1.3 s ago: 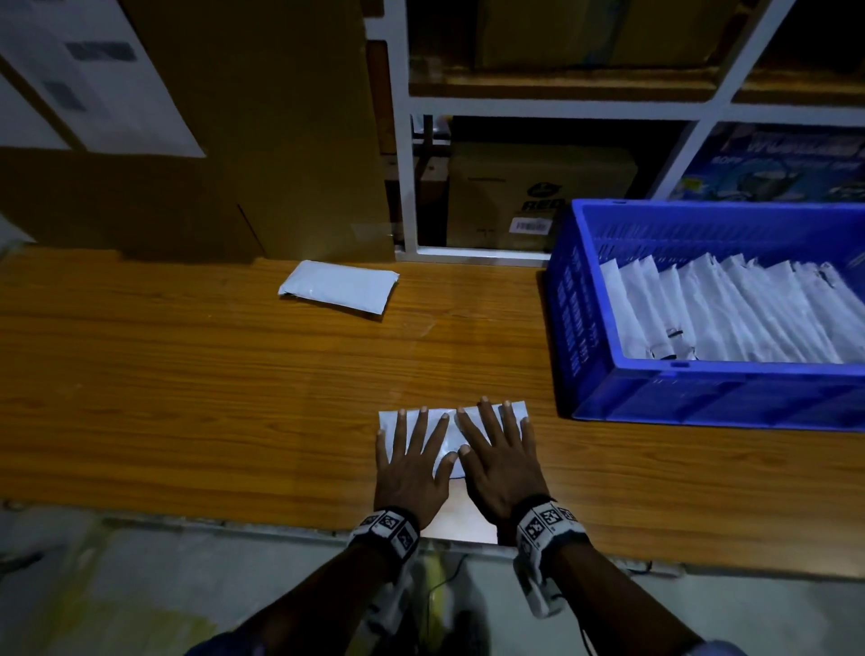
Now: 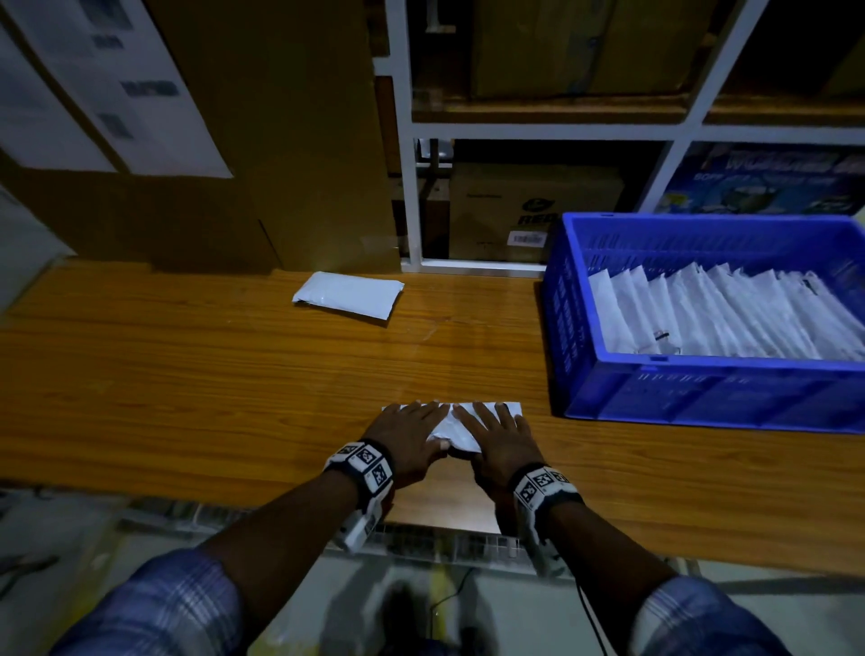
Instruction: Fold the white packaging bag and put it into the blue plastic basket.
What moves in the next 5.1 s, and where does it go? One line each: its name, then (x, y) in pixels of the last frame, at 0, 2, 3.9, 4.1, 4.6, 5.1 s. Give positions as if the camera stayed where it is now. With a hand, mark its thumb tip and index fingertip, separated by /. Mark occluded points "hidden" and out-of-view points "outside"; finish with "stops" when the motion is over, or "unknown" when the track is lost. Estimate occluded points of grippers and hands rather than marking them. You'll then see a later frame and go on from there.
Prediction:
white packaging bag: (456, 427) (579, 357) (592, 340) (605, 316) (601, 310) (601, 310)
left hand: (447, 442)/(443, 401) (592, 272)/(592, 271) (625, 249)/(621, 246) (587, 247)/(589, 220) (385, 351)/(383, 311) (327, 317)/(327, 277)
right hand: (475, 460)/(459, 405) (608, 322)/(609, 335) (612, 267)/(613, 275) (591, 250)/(595, 248) (386, 357)/(399, 337) (342, 316)/(346, 277)

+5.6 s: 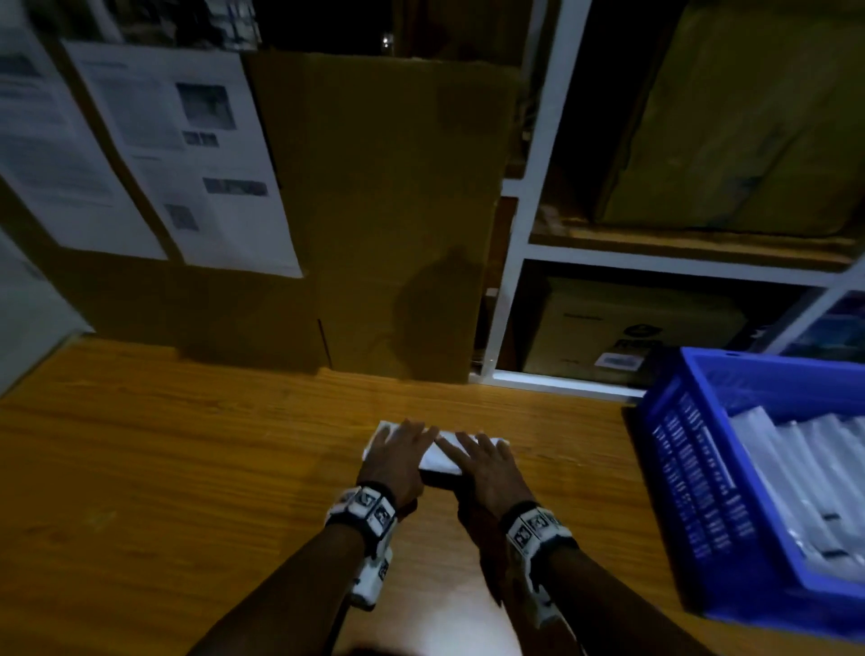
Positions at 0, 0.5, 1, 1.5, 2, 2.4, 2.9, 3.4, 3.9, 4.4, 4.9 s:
white packaging bag: (437, 452) (548, 609) (558, 636) (558, 633) (559, 636) (561, 638) (559, 633) (553, 633) (565, 583) (568, 631) (567, 631)
left hand: (414, 477)/(434, 421) (524, 641)/(552, 572) outside/(543, 605) outside/(547, 601) (549, 651)/(546, 593) (547, 649)/(542, 590) (546, 653)/(543, 594) outside/(536, 585) (539, 603)/(548, 564) outside/(549, 591) (560, 639)/(548, 582)
right hand: (462, 485)/(443, 433) outside/(569, 585) outside/(577, 603) (584, 655)/(578, 600) outside/(574, 602) (577, 650)/(569, 593) (573, 645)/(564, 589) outside/(570, 571) (604, 621)/(596, 585) (589, 648)/(586, 585) (587, 640)/(585, 586)

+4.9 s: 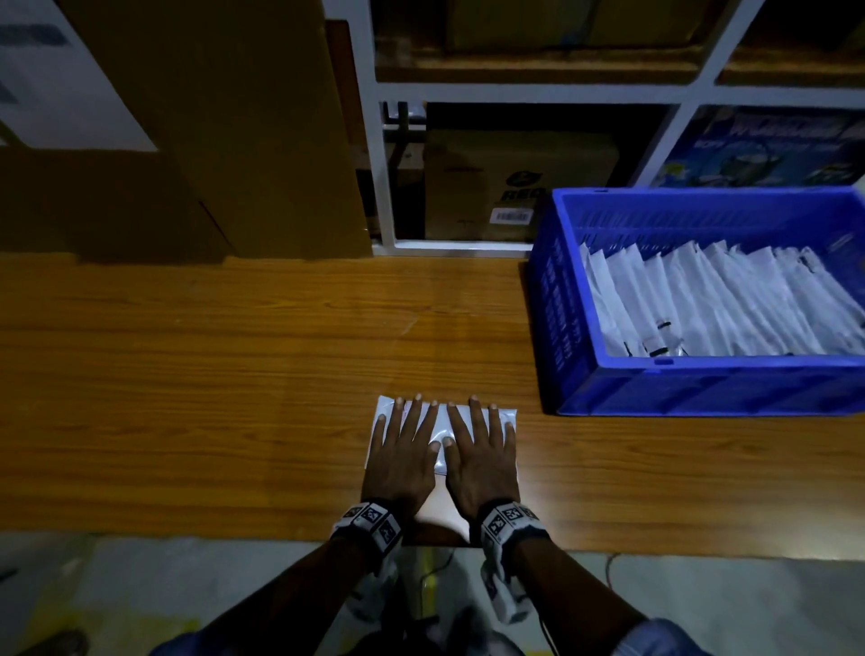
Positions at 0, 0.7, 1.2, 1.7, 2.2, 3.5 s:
right hand: (452, 438)/(456, 402) (446, 447)/(451, 408) (448, 446)/(449, 408) (451, 445)/(455, 408) (451, 442)/(452, 404) (456, 470)/(445, 401)

